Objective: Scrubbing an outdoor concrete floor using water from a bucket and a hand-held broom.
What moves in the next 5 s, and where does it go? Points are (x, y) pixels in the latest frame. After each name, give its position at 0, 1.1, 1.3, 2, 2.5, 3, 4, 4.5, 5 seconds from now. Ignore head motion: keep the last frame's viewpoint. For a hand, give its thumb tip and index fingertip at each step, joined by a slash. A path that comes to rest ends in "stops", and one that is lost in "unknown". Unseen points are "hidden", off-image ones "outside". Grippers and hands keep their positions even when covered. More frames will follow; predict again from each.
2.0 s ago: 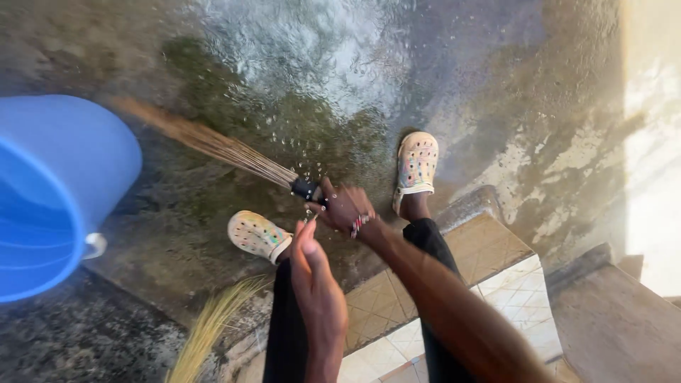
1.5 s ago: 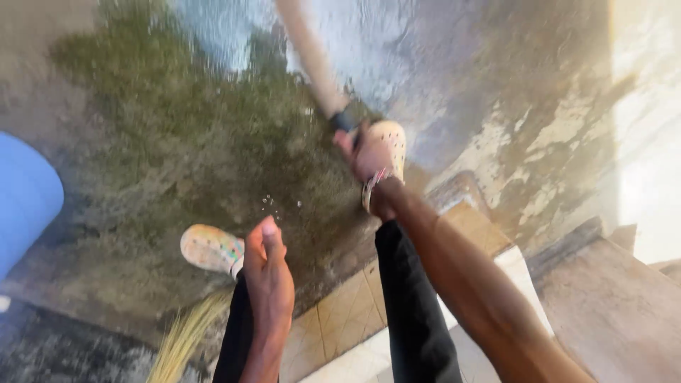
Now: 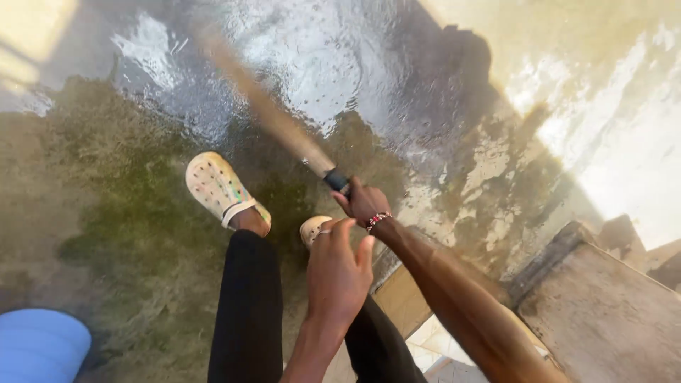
brown stick broom with black grip: (279, 122) outside outside outside outside outside outside outside outside
left hand: (369, 236)/(350, 218) (105, 24)/(80, 39) outside/(17, 21) outside outside outside outside outside outside
right hand: (343, 178)/(362, 170) (188, 6)/outside outside outside outside outside outside outside outside

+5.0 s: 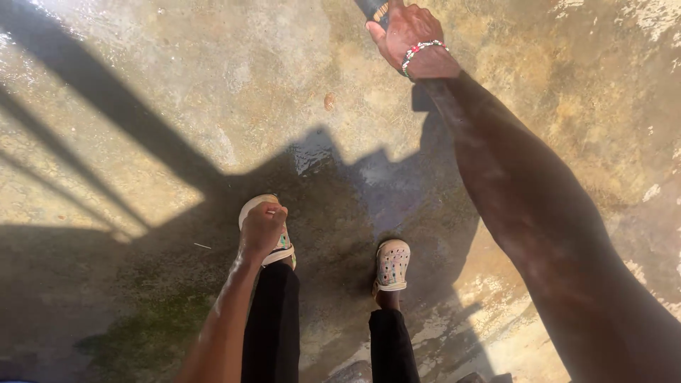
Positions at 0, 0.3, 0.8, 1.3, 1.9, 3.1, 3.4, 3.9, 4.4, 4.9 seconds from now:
brown stick broom with black grip: (371, 7) (405, 28) (521, 108) (457, 139) (525, 224) (459, 278) (480, 333) (511, 324) (521, 239) (508, 133)
left hand: (283, 208)/(280, 210) (292, 212)/(289, 214) (311, 221)/(304, 221) (362, 236)/(352, 234) (382, 264)/(371, 260) (417, 258)/(404, 250) (428, 301)/(417, 295) (502, 350)/(492, 341) (493, 295)/(481, 288) (526, 226)/(511, 224)
right hand: (380, 12)/(404, 12) (420, 39)/(445, 38) (486, 131)/(490, 136) (471, 195)/(479, 194) (495, 242)/(498, 251) (433, 334)/(435, 339) (442, 353)/(440, 362) (480, 345)/(474, 353) (482, 283)/(489, 284) (501, 182)/(506, 181)

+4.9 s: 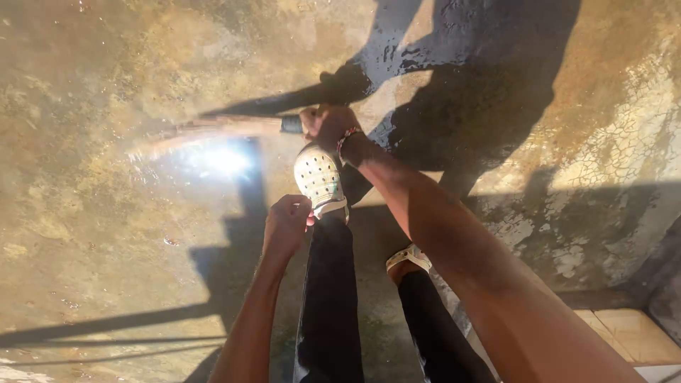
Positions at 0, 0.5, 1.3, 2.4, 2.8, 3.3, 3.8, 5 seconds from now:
brown stick broom with black grip: (226, 130) (147, 62) outside (600, 22) (529, 24) outside outside outside
left hand: (309, 201)/(309, 203) (266, 199)/(271, 201) (338, 79)/(341, 85) (421, 144)/(412, 148) (463, 165)/(454, 169) (440, 188)/(438, 189) (296, 164)/(302, 167) (182, 188)/(191, 183)
right hand: (310, 130)/(316, 119) (262, 89)/(271, 58) (420, 10)/(448, 5) (590, 113)/(614, 109) (592, 127)/(615, 117) outside (354, 24)/(378, 1) outside

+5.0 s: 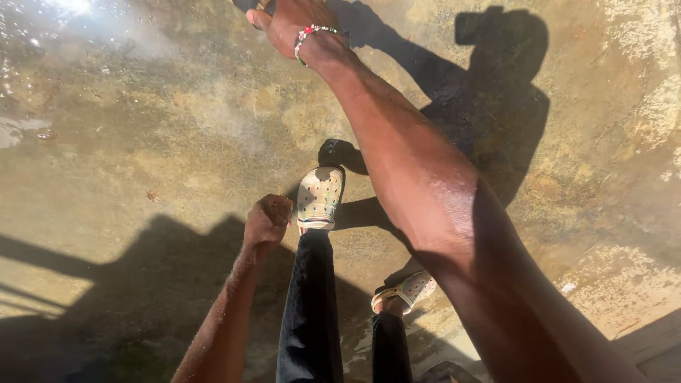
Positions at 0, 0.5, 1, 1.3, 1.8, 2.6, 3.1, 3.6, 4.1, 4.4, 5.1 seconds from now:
brown stick broom with black grip: (250, 4) outside outside outside outside (505, 78) (545, 163) (472, 164) (466, 230) (533, 276) (498, 307)
left hand: (287, 210)/(289, 206) (267, 206)/(269, 208) (242, 243)/(247, 246) (260, 241)/(266, 241) (284, 243)/(287, 237) (362, 236)/(357, 236) (377, 254)/(372, 255) (389, 261)/(381, 263) (410, 275)/(399, 270) (414, 292)/(403, 289) (491, 358)/(479, 349)

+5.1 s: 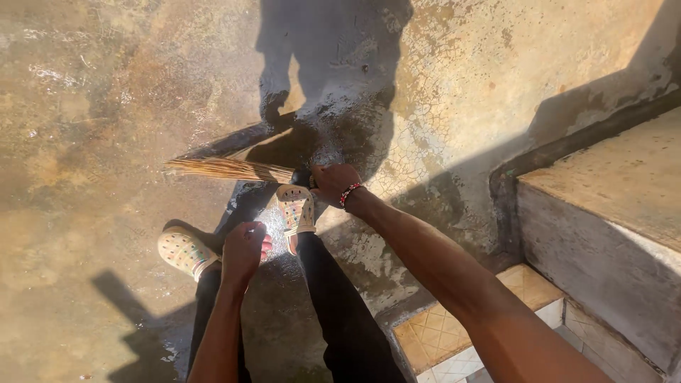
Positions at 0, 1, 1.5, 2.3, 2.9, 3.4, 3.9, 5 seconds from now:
brown stick broom with black grip: (245, 170) (272, 171) (188, 200) (186, 264) (271, 331) (284, 313) (315, 274) (388, 285)
left hand: (261, 226)/(262, 227) (221, 296)/(228, 293) (227, 358)/(235, 349) (271, 359)/(280, 350) outside/(334, 382) (362, 366)/(363, 359) (387, 319)/(387, 312) (393, 340)/(392, 335)
right hand: (313, 188)/(324, 170) (329, 220)/(344, 204) (260, 247)/(272, 226) (265, 279)/(258, 257) (323, 324)/(319, 307) (343, 310)/(338, 297) (375, 269)/(372, 250) (447, 269)/(446, 251)

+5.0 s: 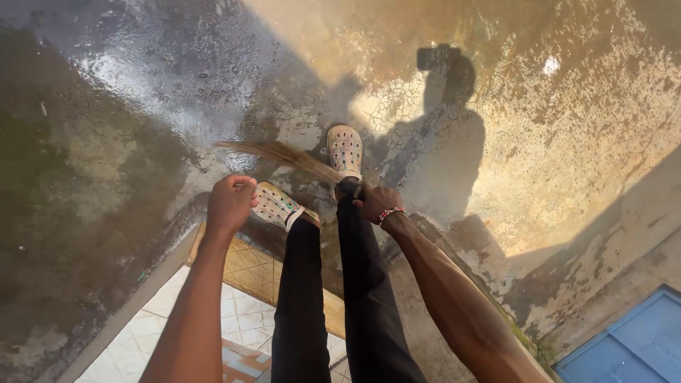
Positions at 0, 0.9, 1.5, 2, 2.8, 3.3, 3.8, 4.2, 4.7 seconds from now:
brown stick broom with black grip: (293, 160) (209, 142) (122, 232) outside outside outside outside outside outside
left hand: (254, 181)/(253, 182) (183, 248)/(190, 247) (93, 270)/(110, 266) (38, 297)/(64, 291) outside outside outside outside outside
right hand: (356, 202)/(371, 190) (287, 170)/(301, 158) (173, 217)/(182, 185) outside outside outside outside outside outside

